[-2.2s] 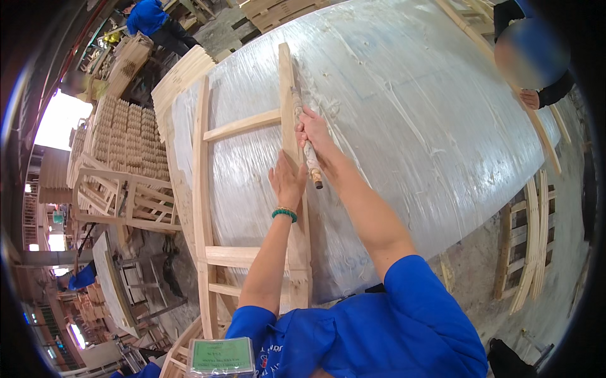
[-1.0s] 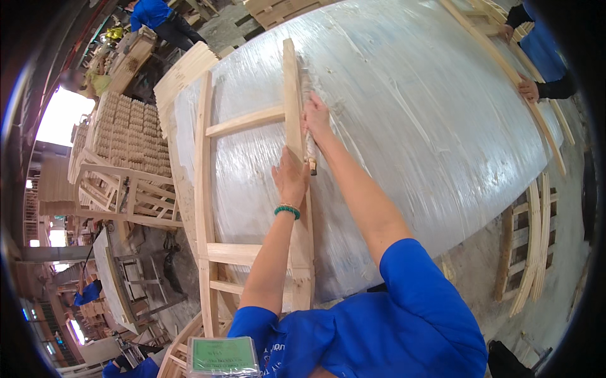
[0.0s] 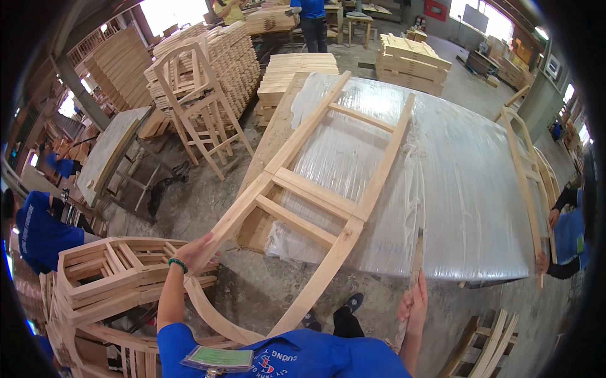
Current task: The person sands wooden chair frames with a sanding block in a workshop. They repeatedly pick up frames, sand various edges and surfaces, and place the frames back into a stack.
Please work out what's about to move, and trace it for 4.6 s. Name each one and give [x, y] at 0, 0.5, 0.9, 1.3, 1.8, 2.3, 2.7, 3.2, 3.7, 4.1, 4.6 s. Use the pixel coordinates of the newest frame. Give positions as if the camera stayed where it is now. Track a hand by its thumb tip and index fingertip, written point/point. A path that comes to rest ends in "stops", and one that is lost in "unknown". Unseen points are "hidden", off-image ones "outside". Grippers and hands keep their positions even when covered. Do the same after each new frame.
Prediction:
wooden chair back frame: [315, 196] [350, 206] [386, 240] [376, 210] [379, 192] [392, 200] [391, 207] [390, 199] [389, 205] [389, 203] [387, 199]
cloth-wrapped sanding stick: [413, 288] [430, 293] [449, 291] [425, 259] [423, 262] [415, 218] [408, 186] [406, 182] [404, 176] [410, 184] [408, 183]
left hand: [216, 235]/[216, 244] [264, 269]/[267, 279] [375, 311]/[377, 301] [335, 218]/[340, 206] [315, 194]/[319, 186] [316, 155]/[316, 147] [332, 133]/[328, 127] stops
right hand: [418, 287]/[421, 272] [435, 292]/[441, 267] [452, 301]/[458, 275] [430, 264]/[436, 242] [428, 261]/[434, 248] [419, 222]/[421, 210] [406, 188]/[406, 178] [405, 184]/[404, 177] [402, 182]/[401, 169] [408, 186]/[406, 177] [409, 183]/[407, 177]

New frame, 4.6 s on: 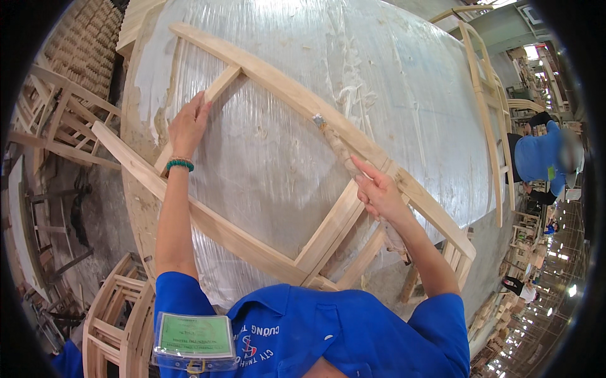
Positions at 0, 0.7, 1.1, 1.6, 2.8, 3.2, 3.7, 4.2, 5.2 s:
wooden chair back frame: [331, 225] [331, 227] [326, 212] [331, 214] [459, 115] stops
cloth-wrapped sanding stick: [358, 180] [358, 172] [342, 158] [407, 289] [349, 198] [311, 243] stops
wooden chair back frame: [114, 312] [114, 312] [114, 312] [114, 312] [114, 312] [114, 312] [114, 312] [104, 318] [188, 262]
left hand: [208, 102]/[201, 92] [208, 101]/[202, 92] [213, 98]/[205, 86] [267, 245]/[231, 233] [225, 355]/[225, 347] outside [203, 374]/[199, 366] [206, 377]/[206, 373] [122, 290]/[132, 281]
right hand: [358, 180]/[353, 160] [355, 170]/[347, 151] [338, 156]/[333, 135] [403, 301]/[413, 278] [354, 194]/[354, 176] [250, 287]/[236, 279] [154, 377]/[144, 373] outside outside/[206, 373]

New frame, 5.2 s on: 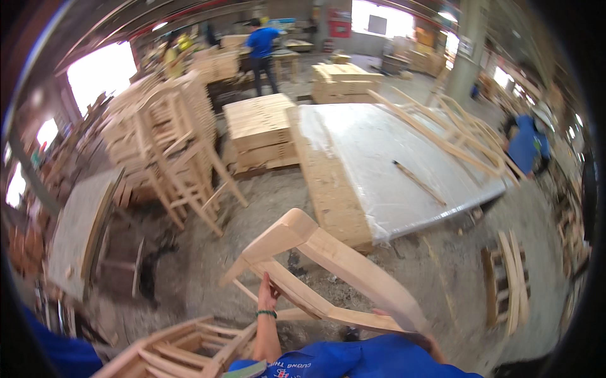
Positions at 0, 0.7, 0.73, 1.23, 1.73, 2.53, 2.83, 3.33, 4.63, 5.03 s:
cloth-wrapped sanding stick: [419, 183] [419, 183] [419, 183] [428, 193] [457, 175] [450, 179] [456, 195] [468, 197] [423, 208] [416, 209]
wooden chair back frame: [303, 298] [308, 249] [304, 246] [279, 229] [320, 203] [326, 181] [340, 165] [337, 161] [368, 150] [362, 150]
left hand: [263, 269]/[271, 270] [345, 211]/[325, 210] [344, 206]/[322, 204] [325, 159]/[313, 163] [374, 175]/[352, 160] [395, 244]/[384, 244] [364, 234]/[350, 226] [362, 267]/[349, 278] [456, 236]/[451, 233] [454, 240]/[451, 239]
right hand: [382, 334]/[378, 315] [473, 200]/[465, 194] [463, 198]/[455, 193] [426, 198]/[427, 197] [459, 187]/[454, 189] [449, 187]/[440, 186] [457, 207]/[447, 205] [469, 207]/[458, 207] [413, 201]/[404, 196] [407, 201]/[399, 197]

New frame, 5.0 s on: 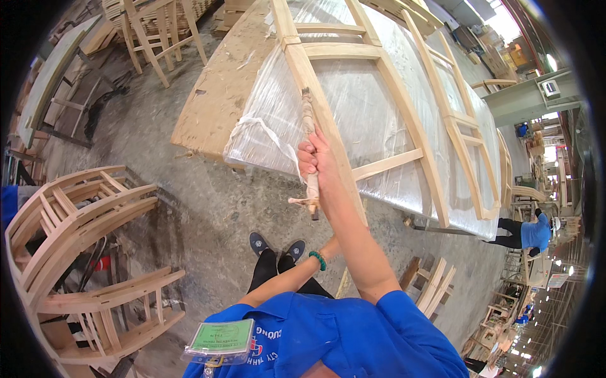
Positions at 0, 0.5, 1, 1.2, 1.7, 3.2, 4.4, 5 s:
cloth-wrapped sanding stick: [310, 151] [307, 133] [316, 159] [304, 157] [305, 149] [313, 142] [367, 291] [355, 281]
wooden chair back frame: [339, 51] [348, 52] [339, 48] [333, 48] [337, 49] [341, 52] [365, 120] [358, 118]
left hand: [364, 233]/[364, 228] [363, 239]/[363, 229] [362, 240]/[363, 228] [364, 239]/[365, 228] [360, 239]/[361, 228] [366, 241]/[366, 231] [366, 259]/[368, 250] [366, 260]/[366, 249]
right hand: [307, 132]/[309, 120] [302, 123]/[306, 109] [316, 144]/[316, 131] [307, 142]/[310, 129] [305, 134]/[308, 121] [310, 127]/[313, 117] [374, 293]/[369, 272] [362, 280]/[358, 262]

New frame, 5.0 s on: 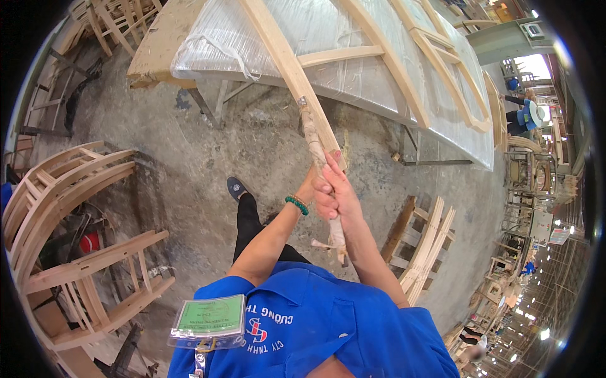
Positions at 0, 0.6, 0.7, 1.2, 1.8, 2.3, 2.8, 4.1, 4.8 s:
cloth-wrapped sanding stick: [323, 175] [322, 171] [328, 171] [322, 166] [306, 164] [353, 94] [351, 54] [352, 46] [347, 36]
wooden chair back frame: [305, 11] [313, 12] [315, 12] [313, 15] outside outside outside outside outside
left hand: [339, 161]/[339, 153] [339, 159]/[339, 154] [340, 159]/[340, 154] [337, 164]/[338, 162] [317, 152]/[322, 154] [225, 90]/[213, 73] [316, 55]/[299, 58] [320, 45]/[308, 28] [319, 47]/[308, 31]
right hand: [328, 169]/[324, 153] [324, 170]/[320, 151] [331, 167]/[327, 150] [324, 158]/[320, 142] [306, 169]/[296, 139] [360, 84]/[361, 74] [356, 40]/[353, 38] [360, 28]/[353, 28] [357, 20]/[356, 20]

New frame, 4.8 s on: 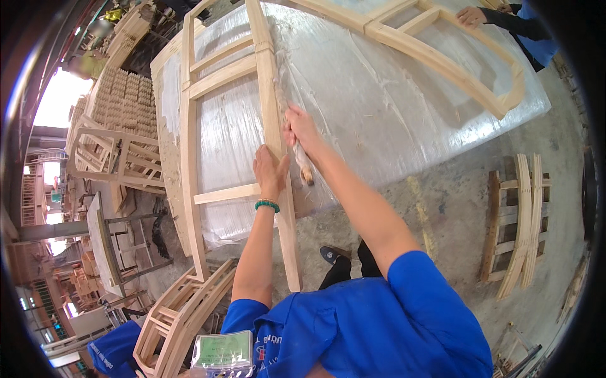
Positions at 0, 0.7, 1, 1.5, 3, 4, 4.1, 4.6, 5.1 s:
cloth-wrapped sanding stick: [294, 132] [307, 158] [304, 151] [293, 149] [339, 290] [340, 281] [339, 282] [334, 278] [302, 198]
wooden chair back frame: [223, 77] [218, 81] [219, 82] [217, 86] [215, 137] [210, 128] [209, 127] [205, 129] [206, 112]
left hand: [285, 158]/[265, 148] [283, 159]/[261, 148] [283, 158]/[261, 149] [280, 159]/[259, 150] [298, 248]/[306, 247] [298, 243]/[306, 245] [299, 243]/[307, 245] [299, 242]/[306, 243] [336, 237]/[333, 221]
right hand: [283, 111]/[288, 99] [298, 137]/[296, 125] [295, 127]/[290, 117] [283, 123]/[282, 114] [338, 285]/[332, 265] [335, 274]/[330, 252] [334, 275]/[329, 253] [328, 269]/[324, 249] [288, 192]/[289, 164]

